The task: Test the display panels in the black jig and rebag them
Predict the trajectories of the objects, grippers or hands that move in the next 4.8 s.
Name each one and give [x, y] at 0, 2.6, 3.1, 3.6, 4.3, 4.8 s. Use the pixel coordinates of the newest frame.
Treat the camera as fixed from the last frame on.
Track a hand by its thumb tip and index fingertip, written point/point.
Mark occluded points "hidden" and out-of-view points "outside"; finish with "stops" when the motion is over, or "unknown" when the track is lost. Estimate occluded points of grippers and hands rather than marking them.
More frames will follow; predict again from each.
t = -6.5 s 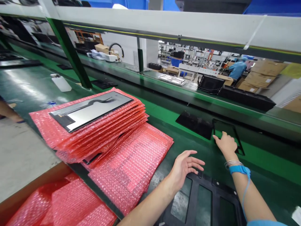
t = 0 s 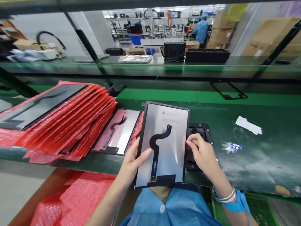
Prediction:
display panel: [163, 144] [181, 145] [181, 145] [181, 145] [181, 145] [185, 141]
left hand: [152, 147]/[153, 134] [158, 150]/[163, 140] [159, 150]/[163, 141] [183, 160]/[182, 146] [203, 153]/[205, 146] [180, 125]/[180, 118]

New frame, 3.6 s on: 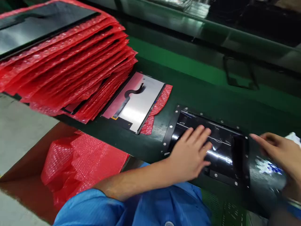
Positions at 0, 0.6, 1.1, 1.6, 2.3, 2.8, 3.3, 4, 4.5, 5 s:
display panel: [213, 146] [213, 146] [217, 141] [210, 120] [234, 97] [183, 62] [155, 43] [142, 42] stops
thin black plastic bezel: [240, 72] [240, 72] [240, 72] [240, 72] [240, 72] [240, 72] [240, 72] [220, 67] [239, 142] [223, 146]
left hand: [208, 163]/[210, 146] [236, 164]/[238, 154] [227, 124]/[230, 113] [192, 89]/[180, 95] [214, 94]/[204, 96] unknown

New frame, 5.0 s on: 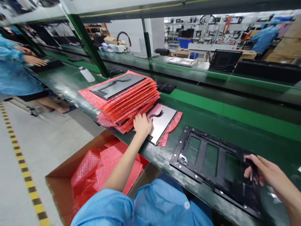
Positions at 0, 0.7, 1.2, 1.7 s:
display panel: [158, 122] [145, 120] [136, 115] [186, 149]
thin black plastic bezel: [222, 156] [213, 163] stops
left hand: [151, 118]/[146, 116] [135, 117]/[131, 112] [122, 120]/[124, 112] [173, 142]/[172, 134]

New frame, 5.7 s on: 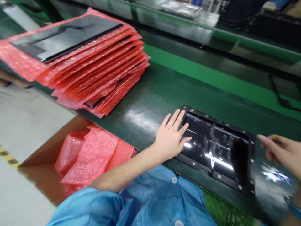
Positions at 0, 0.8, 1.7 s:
display panel: [214, 149] [214, 149] [221, 139]
left hand: [192, 139]/[191, 127] [242, 163]/[244, 150] [212, 96]/[194, 105]
right hand: [257, 138]/[267, 154] [242, 130]/[254, 142] outside/[278, 146]

